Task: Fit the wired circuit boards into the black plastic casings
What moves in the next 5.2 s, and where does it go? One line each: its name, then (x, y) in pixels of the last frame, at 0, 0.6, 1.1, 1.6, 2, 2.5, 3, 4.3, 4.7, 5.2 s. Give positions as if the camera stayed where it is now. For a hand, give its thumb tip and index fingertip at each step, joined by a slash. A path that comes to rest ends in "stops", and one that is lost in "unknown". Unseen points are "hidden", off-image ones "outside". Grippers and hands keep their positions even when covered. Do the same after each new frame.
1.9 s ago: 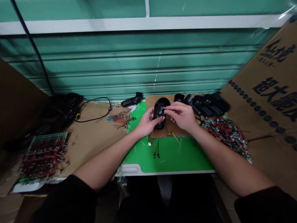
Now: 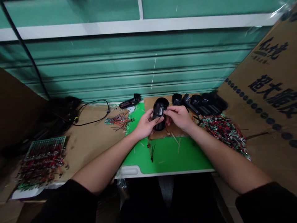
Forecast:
black plastic casing: (160, 113) (165, 106) (149, 103) (144, 101) stops
black plastic casing: (177, 100) (177, 100) (177, 100) (177, 102) (170, 108) (156, 123) stops
small wired circuit board: (162, 112) (168, 107) hidden hidden hidden hidden hidden hidden hidden hidden
small wired circuit board: hidden hidden hidden hidden hidden (145, 123) (155, 118) (160, 113) stops
small wired circuit board: hidden hidden hidden hidden hidden (144, 121) (153, 117) (158, 114) stops
left hand: (166, 118)/(161, 114) (164, 120)/(161, 120) (147, 109)/(146, 111) (143, 109)/(138, 104) (141, 107)/(138, 103) (144, 106)/(144, 111) (155, 109)/(153, 114) (161, 114)/(159, 117) (160, 116)/(158, 118) (160, 117)/(159, 118)
right hand: (162, 112)/(164, 116) (167, 105)/(169, 110) (166, 110)/(166, 106) (176, 112)/(178, 107) (167, 117)/(168, 112) (154, 129)/(148, 120) (156, 118)/(156, 118) (159, 113)/(159, 114) (158, 116)/(158, 116) (159, 117)/(159, 119)

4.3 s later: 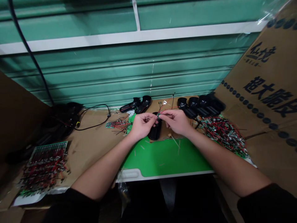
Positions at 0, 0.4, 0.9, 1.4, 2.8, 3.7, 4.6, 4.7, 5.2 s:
small wired circuit board: (159, 116) (159, 116) (160, 117) (160, 118) (166, 115) (164, 117) (161, 120) (159, 121) (158, 122)
small wired circuit board: (157, 117) (157, 117) (158, 118) (158, 119) (151, 113) (149, 111) (150, 112) stops
left hand: (160, 117)/(158, 119) (159, 118)/(158, 121) (159, 119)/(158, 121) (160, 120)/(158, 123) (150, 115)/(150, 117) (148, 113)/(148, 116) (149, 114)/(149, 117) (150, 115)/(150, 118) (151, 116)/(151, 119)
right hand: (158, 116)/(158, 117) (157, 119)/(158, 119) (158, 120)/(158, 121) (157, 120)/(158, 122) (169, 116)/(166, 117) (164, 119)/(164, 117) (161, 121)/(160, 118) (158, 122)/(157, 120) (157, 122)/(157, 121)

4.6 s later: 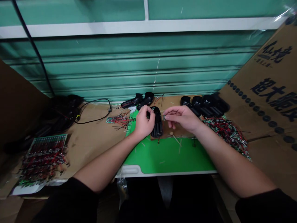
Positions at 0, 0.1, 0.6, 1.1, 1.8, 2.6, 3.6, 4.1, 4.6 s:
black plastic casing: (157, 123) (157, 123) (157, 123) (157, 123) (157, 123) (159, 124) (160, 124) (162, 113) (163, 100)
small wired circuit board: (153, 108) (154, 109) (155, 110) (155, 110) (155, 110) (156, 110) (157, 110) (157, 109) (160, 110)
left hand: (151, 111)/(152, 114) (152, 111)/(152, 115) (154, 113)/(153, 116) (154, 113)/(154, 116) (155, 113)/(155, 116) (154, 112)/(154, 116) (156, 113)/(156, 116) (156, 111)/(155, 113) (158, 112)/(158, 115)
right hand: (165, 118)/(162, 116) (161, 120)/(159, 117) (160, 119)/(159, 118) (159, 119)/(159, 119) (162, 119)/(159, 119) (160, 119)/(161, 117) (160, 122)/(162, 124) (165, 111)/(166, 114) (164, 107)/(166, 102)

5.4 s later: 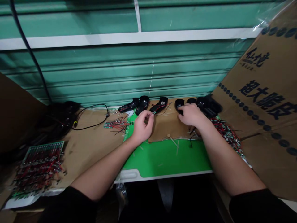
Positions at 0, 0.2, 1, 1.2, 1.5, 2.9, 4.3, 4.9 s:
black plastic casing: (180, 106) (172, 110) (156, 126) (159, 126) (159, 126) (154, 116) (156, 115) (156, 115)
small wired circuit board: (154, 113) (154, 113) (154, 115) (158, 116) (162, 120) (162, 116) (159, 114) (159, 113)
left hand: (153, 115)/(153, 118) (153, 115)/(153, 118) (155, 113)/(154, 116) (157, 115)/(155, 118) (160, 121)/(162, 122) (153, 118)/(151, 113) (157, 118)/(152, 112) (158, 119)/(152, 112)
right hand: (179, 114)/(177, 109) (170, 117)/(167, 110) (159, 127)/(154, 123) (160, 117)/(158, 120) (163, 120)/(160, 120) (162, 115)/(160, 115) stops

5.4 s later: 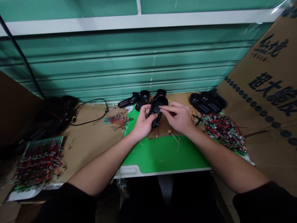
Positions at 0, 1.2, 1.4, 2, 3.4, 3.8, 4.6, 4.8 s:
black plastic casing: (157, 111) (158, 112) (158, 112) (158, 112) (171, 97) (173, 95) stops
strip of wired circuit boards: (115, 120) (115, 120) (115, 120) (115, 120) (126, 120) (143, 110) (159, 109) (159, 110)
left hand: (158, 114)/(153, 108) (157, 116)/(154, 109) (157, 116)/(153, 109) (158, 116)/(154, 109) (120, 129)/(114, 127) (143, 123)/(138, 123) (161, 116)/(156, 113) (162, 116)/(157, 116)
right hand: (163, 110)/(159, 108) (157, 111)/(161, 116) (158, 111)/(161, 116) (157, 112)/(162, 118) (174, 102)/(175, 98) (160, 121)/(161, 121) (159, 110)/(160, 111) (159, 112)/(161, 113)

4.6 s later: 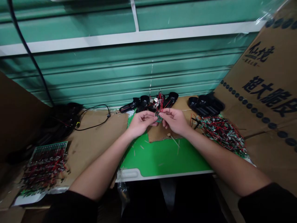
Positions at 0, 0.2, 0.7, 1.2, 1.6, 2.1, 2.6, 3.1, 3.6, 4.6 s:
left hand: (160, 119)/(156, 116) (161, 120)/(157, 120) (155, 117)/(153, 117) (155, 121)/(153, 121) (153, 114)/(154, 113) (154, 111)/(152, 114) (155, 111)/(150, 114) (153, 109)/(149, 113) (154, 112)/(151, 113) (156, 116)/(155, 116)
right hand: (158, 114)/(160, 115) (158, 116)/(161, 117) (159, 114)/(162, 114) (163, 112)/(163, 113) (165, 114)/(165, 112) (163, 115)/(164, 114) (160, 116)/(162, 115) (160, 114)/(163, 115) stops

